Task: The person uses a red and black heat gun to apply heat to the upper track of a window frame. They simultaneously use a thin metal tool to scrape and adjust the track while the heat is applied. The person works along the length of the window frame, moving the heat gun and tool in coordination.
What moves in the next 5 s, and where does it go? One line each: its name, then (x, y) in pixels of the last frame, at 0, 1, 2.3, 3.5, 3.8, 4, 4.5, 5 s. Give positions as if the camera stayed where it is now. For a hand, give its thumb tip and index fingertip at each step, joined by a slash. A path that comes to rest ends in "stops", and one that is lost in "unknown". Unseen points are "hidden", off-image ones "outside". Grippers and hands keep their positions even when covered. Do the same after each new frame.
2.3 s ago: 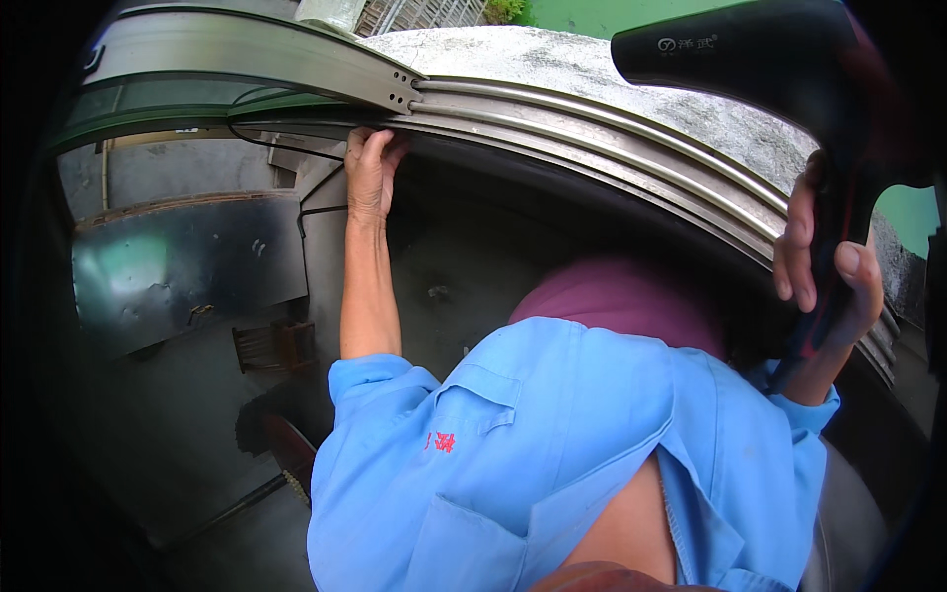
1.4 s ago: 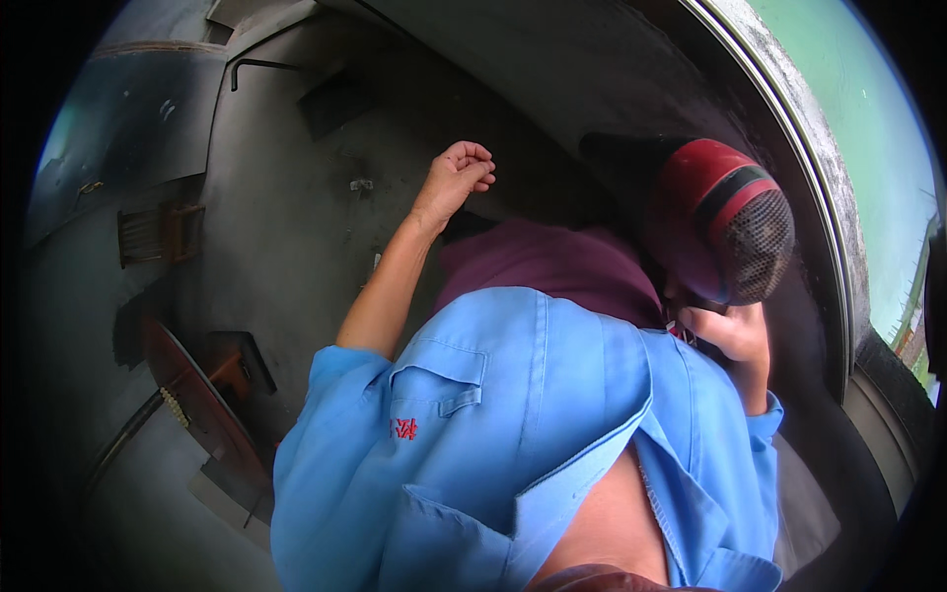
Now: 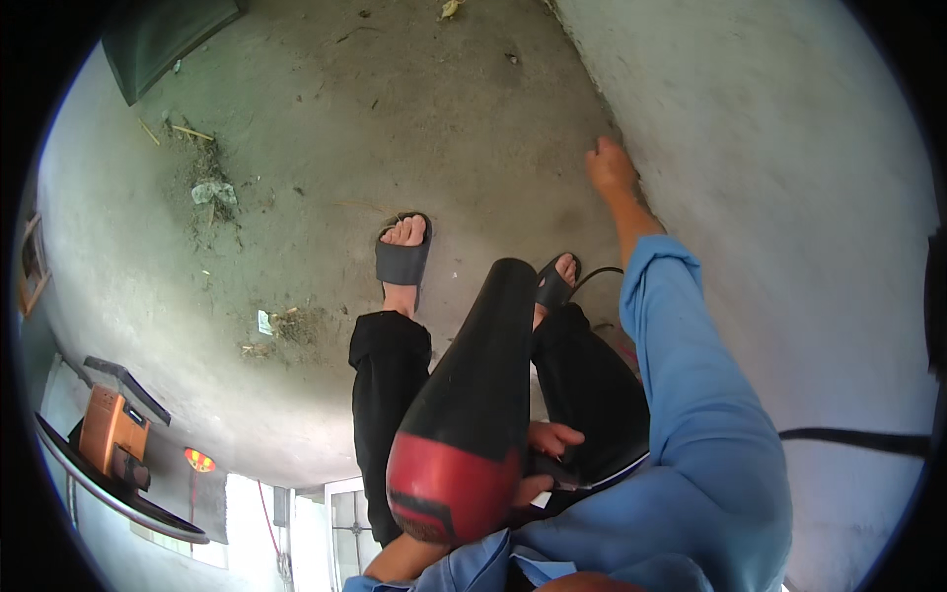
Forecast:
red and black hair dryer (heat gun): (466, 414) hidden outside outside stops

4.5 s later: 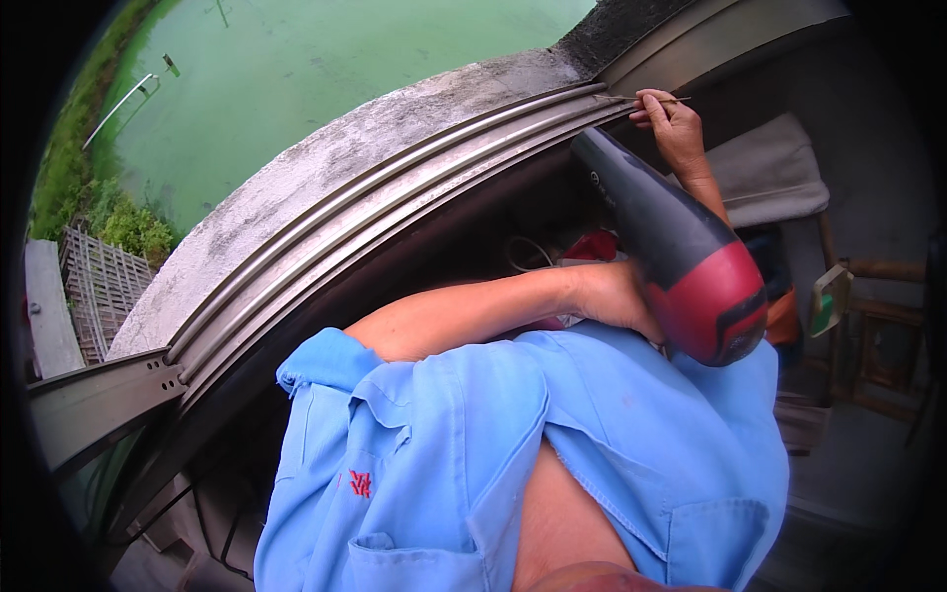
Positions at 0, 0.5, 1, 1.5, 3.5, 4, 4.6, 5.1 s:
red and black hair dryer (heat gun): (678, 252) (668, 257) (666, 272) (651, 265) (683, 270) (729, 358) (709, 378) (672, 339)
thin twig-like scraping stick: (645, 99) (584, 123) (607, 97) (627, 80) (650, 83) (558, 96) (547, 144) (563, 145)
left hand: (666, 346)/(690, 312) (654, 349)/(676, 323) (659, 377)/(687, 333) (655, 366)/(675, 333) (659, 400)/(685, 375) (686, 465)/(723, 435) (667, 483)/(711, 448) (638, 476)/(680, 438)
right hand: (646, 95)/(635, 95) (595, 118)/(583, 118) (611, 95)/(602, 95) (622, 71)/(616, 85) (632, 80)/(631, 98) (549, 92)/(527, 114) (514, 148)/(491, 162) (554, 142)/(536, 145)

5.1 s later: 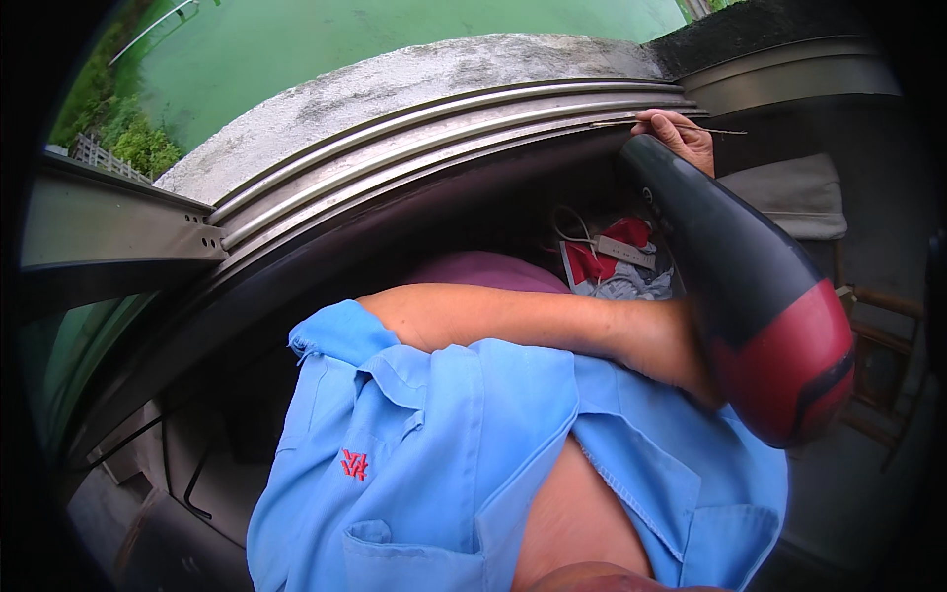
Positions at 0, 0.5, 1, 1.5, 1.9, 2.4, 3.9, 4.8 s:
red and black hair dryer (heat gun): (743, 289) (737, 296) (731, 277) (742, 157) (746, 122) (697, 152) (553, 155) (581, 156)
thin twig-like scraping stick: (660, 124) (684, 123) (678, 92) (656, 79) (588, 79) (554, 70) (334, 111) (370, 105)
left hand: (708, 407)/(737, 380) (697, 408)/(728, 382) (705, 380)/(730, 354) (783, 281)/(791, 266) (789, 250)/(795, 231) (741, 264)/(740, 247) (681, 247)/(665, 207) (673, 261)/(669, 238)
right hand: (655, 119)/(636, 118) (669, 116)/(657, 119) (655, 87)/(653, 101) (639, 87)/(644, 100) (572, 85)/(578, 92) (543, 81)/(545, 86) (315, 162)/(342, 144) (356, 155)/(364, 138)

